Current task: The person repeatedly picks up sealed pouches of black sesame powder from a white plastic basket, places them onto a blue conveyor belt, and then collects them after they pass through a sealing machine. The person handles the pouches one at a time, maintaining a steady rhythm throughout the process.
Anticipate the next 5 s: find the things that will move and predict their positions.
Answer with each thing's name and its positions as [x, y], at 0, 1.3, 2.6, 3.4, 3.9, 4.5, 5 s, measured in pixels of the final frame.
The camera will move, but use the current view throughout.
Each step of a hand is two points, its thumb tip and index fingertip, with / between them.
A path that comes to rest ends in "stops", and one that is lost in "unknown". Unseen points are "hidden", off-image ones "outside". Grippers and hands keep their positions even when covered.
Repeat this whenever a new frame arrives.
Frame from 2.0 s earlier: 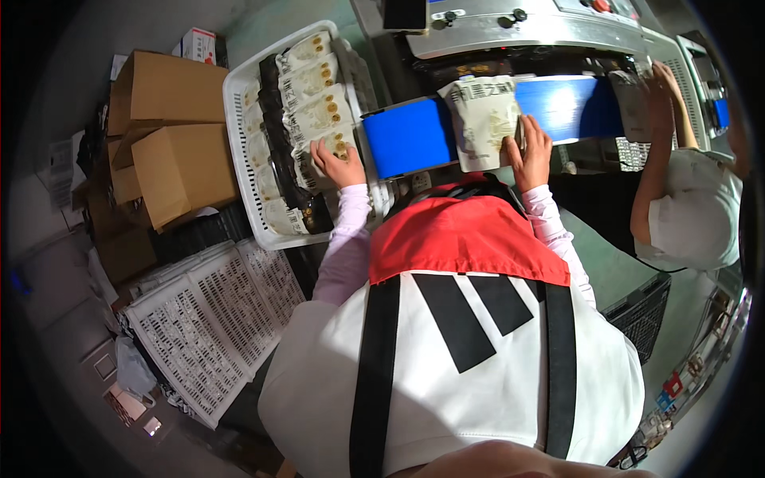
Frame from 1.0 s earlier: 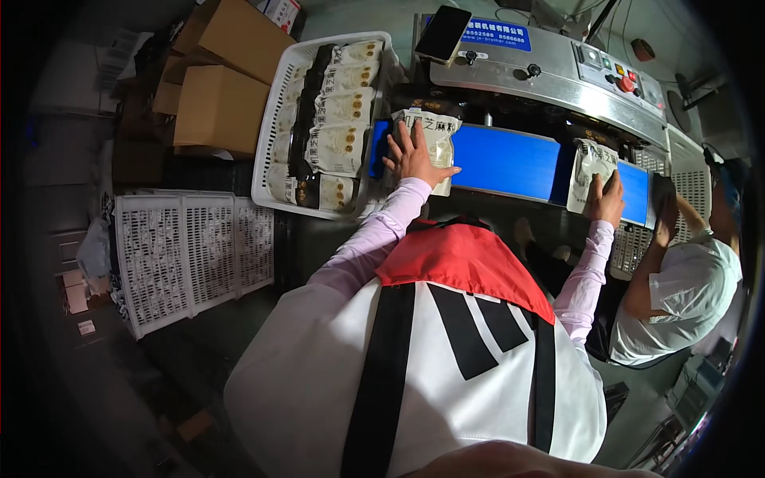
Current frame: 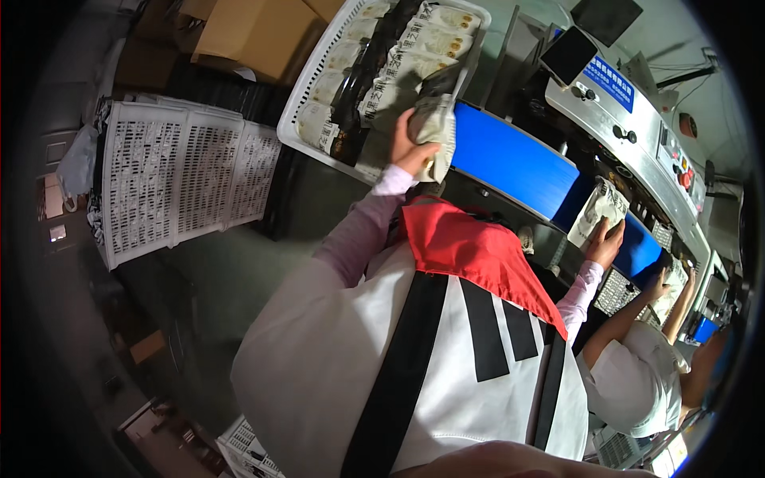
black and white sesame powder pouch: [434, 125] [374, 145] stops
black and white sesame powder pouch: [600, 209] [553, 177] [500, 145] [464, 119] [439, 108] [430, 69] [549, 104]
black and white sesame powder pouch: hidden [659, 268] [628, 240] [615, 223] [603, 212] [586, 198] hidden
left hand: [439, 143]/[415, 109] [430, 88]/[414, 57] [508, 169]/[487, 106] [479, 152]/[457, 93] [457, 141]/[428, 88] [428, 121]/[427, 53] [479, 163]/[530, 92]
right hand: [605, 219]/[624, 220] [548, 194]/[576, 185] [619, 231]/[640, 233] [610, 222]/[633, 223] [599, 213]/[625, 214] [578, 206]/[608, 205] [591, 166]/[616, 141]

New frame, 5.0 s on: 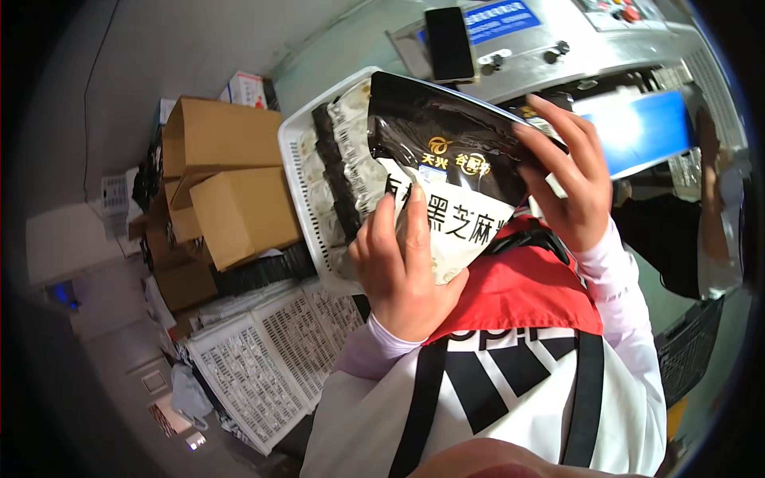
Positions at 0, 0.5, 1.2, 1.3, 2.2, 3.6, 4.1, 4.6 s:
black and white sesame powder pouch: [440, 182] [542, 202] [479, 204] [468, 206] [316, 134] [310, 131] stops
black and white sesame powder pouch: hidden hidden hidden hidden [433, 179] [397, 202] [327, 215] [311, 165]
left hand: [449, 255]/[418, 190] [497, 263]/[494, 197] [469, 265]/[449, 206] [465, 264]/[441, 206] [351, 138]/[337, 117] [430, 225]/[391, 198] [335, 215]/[339, 196] [346, 167]/[334, 149]
right hand: [536, 163]/[529, 125] [580, 156]/[575, 121] [533, 148]/[523, 118] [525, 147]/[515, 119] [458, 234]/[453, 192] [453, 261]/[433, 225] [401, 274]/[365, 246] [489, 241]/[472, 207]

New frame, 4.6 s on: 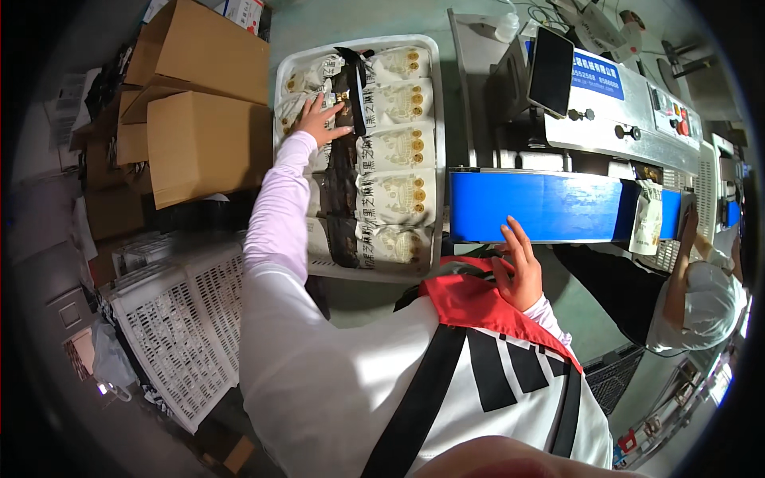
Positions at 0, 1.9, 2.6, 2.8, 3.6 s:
black and white sesame powder pouch: [313, 116] [318, 113] [342, 128] stops
black and white sesame powder pouch: [647, 214] [647, 214] [544, 189] [535, 189] [490, 185]
black and white sesame powder pouch: hidden [694, 225] [694, 225] [694, 225] [667, 216]
left hand: [347, 130]/[338, 106] [329, 105]/[304, 95] [560, 214]/[533, 170] [556, 220]/[523, 173] [519, 217]/[483, 171]
right hand: [502, 263]/[503, 229] [505, 259]/[503, 248] [596, 276]/[601, 268] [600, 273]/[604, 265] [663, 233]/[676, 222]

